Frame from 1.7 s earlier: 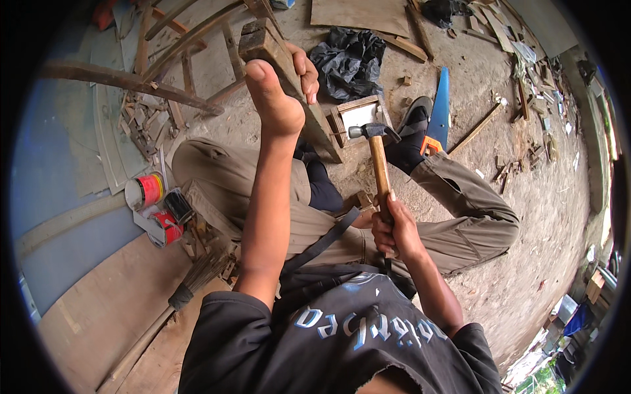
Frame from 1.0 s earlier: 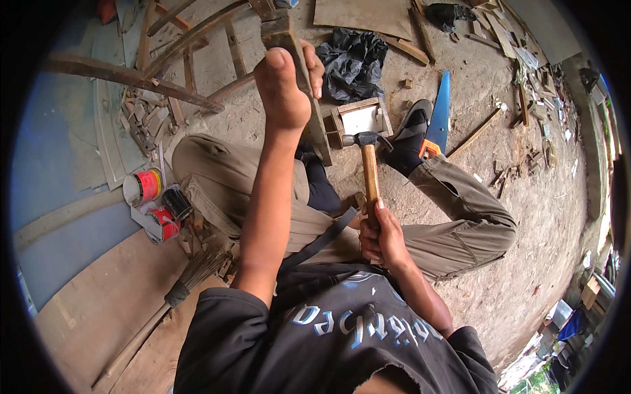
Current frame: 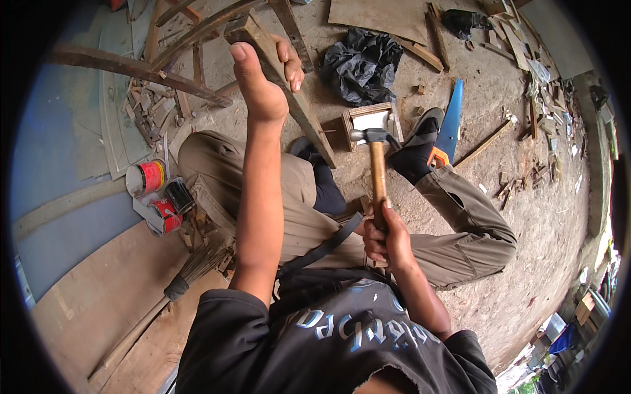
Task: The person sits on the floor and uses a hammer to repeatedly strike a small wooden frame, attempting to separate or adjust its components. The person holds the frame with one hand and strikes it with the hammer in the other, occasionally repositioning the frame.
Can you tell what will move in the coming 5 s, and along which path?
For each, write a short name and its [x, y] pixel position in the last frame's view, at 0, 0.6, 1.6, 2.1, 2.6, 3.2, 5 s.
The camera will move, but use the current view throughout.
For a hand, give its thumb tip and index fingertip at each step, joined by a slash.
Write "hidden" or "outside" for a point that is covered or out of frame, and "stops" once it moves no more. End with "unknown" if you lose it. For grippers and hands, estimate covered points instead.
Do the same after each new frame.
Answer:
long wooden stick: [297, 104] [302, 96] [343, 90] [379, 47] [403, 51] [437, 70] [372, 120]
claw hammer with wooden handle: [378, 169] [368, 169] [375, 183] [357, 180] [379, 177] [388, 179] [377, 167]
left hand: [217, 52]/[285, 55] [216, 49]/[287, 53] [368, 39]/[344, 26] [417, 54]/[385, 39] [435, 67]/[423, 54] [463, 88]/[456, 74] [419, 57]/[419, 69]
right hand: [389, 201]/[372, 212] [380, 195]/[364, 210] [379, 208]/[368, 220] [366, 194]/[355, 210] [403, 175]/[391, 184] [402, 199]/[403, 211] [376, 185]/[383, 195]

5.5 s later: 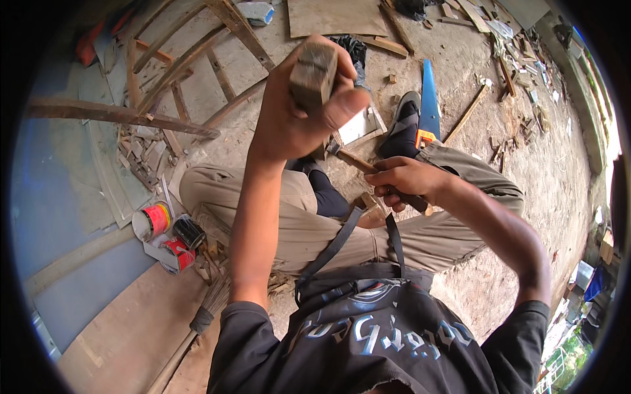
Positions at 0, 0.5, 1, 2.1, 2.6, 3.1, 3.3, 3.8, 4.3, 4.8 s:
long wooden stick: [313, 84] [351, 121] [347, 128] [239, 98] [227, 119] [251, 78] [279, 73] [264, 67] [275, 71] [315, 76]
claw hammer with wooden handle: [359, 164] [396, 156] [391, 160] [347, 150] [356, 139] [377, 122] [394, 119] [406, 105] [402, 110] [410, 109]
left hand: [362, 97]/[348, 78] [391, 111]/[364, 111] [376, 135]/[367, 113] [200, 75]/[190, 82] [171, 98]/[175, 97] [270, 75]/[272, 77] [301, 88]/[295, 82] [283, 73]/[283, 63] [260, 76]/[296, 69] [300, 79]/[328, 70]
right hand: [367, 179]/[372, 185] [411, 180]/[415, 169] [407, 179]/[413, 181] [358, 170]/[372, 168] [366, 163]/[378, 165] [383, 143]/[393, 155] [393, 137]/[400, 150] [403, 120]/[407, 128] [395, 121]/[404, 109] [352, 110]/[356, 95]

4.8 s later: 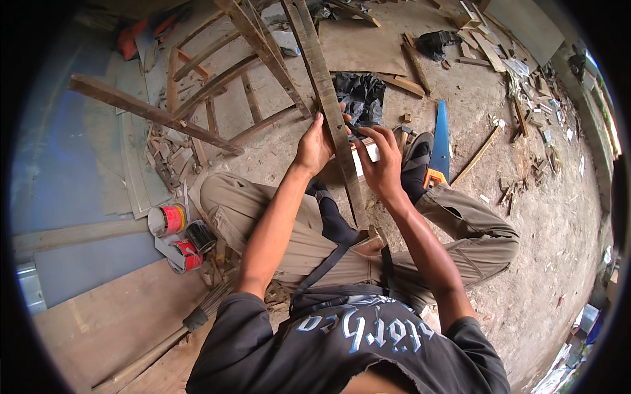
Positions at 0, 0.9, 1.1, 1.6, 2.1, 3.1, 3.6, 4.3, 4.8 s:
long wooden stick: [330, 110] [343, 131] [344, 139] [353, 137] [353, 140] [354, 139] [355, 136] [355, 131] [356, 136]
left hand: [317, 112]/[343, 105] [334, 117]/[345, 119] [334, 115]/[336, 118] [335, 115]/[340, 118] [340, 118]/[340, 122] [343, 118]/[341, 123] stops
right hand: [359, 143]/[364, 130] [370, 135]/[382, 128] [349, 158]/[358, 148] [366, 153]/[354, 157] [356, 143]/[364, 128] [363, 135]/[368, 129] [358, 132]/[363, 120] [352, 136]/[365, 122] [358, 157]/[364, 142]

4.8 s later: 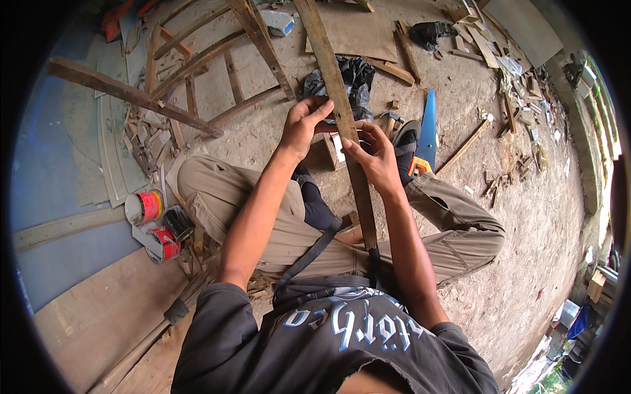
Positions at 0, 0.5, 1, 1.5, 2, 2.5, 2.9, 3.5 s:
long wooden stick: [345, 120] [345, 124] [346, 126] [342, 133] [343, 134] [344, 134] [345, 130] [364, 136]
left hand: [330, 101]/[335, 104] [329, 100]/[335, 103] [329, 100]/[333, 102] [327, 102]/[327, 107] [326, 103]/[328, 107] [327, 102]/[332, 105] [338, 114]/[339, 111] [216, 62]/[206, 48]
right hand: [346, 142]/[352, 127] [351, 160]/[354, 137] [359, 162]/[357, 143] [355, 195]/[366, 167] [362, 184]/[365, 179] [383, 156]/[379, 153] [348, 178]/[348, 183] [376, 181]/[379, 188]

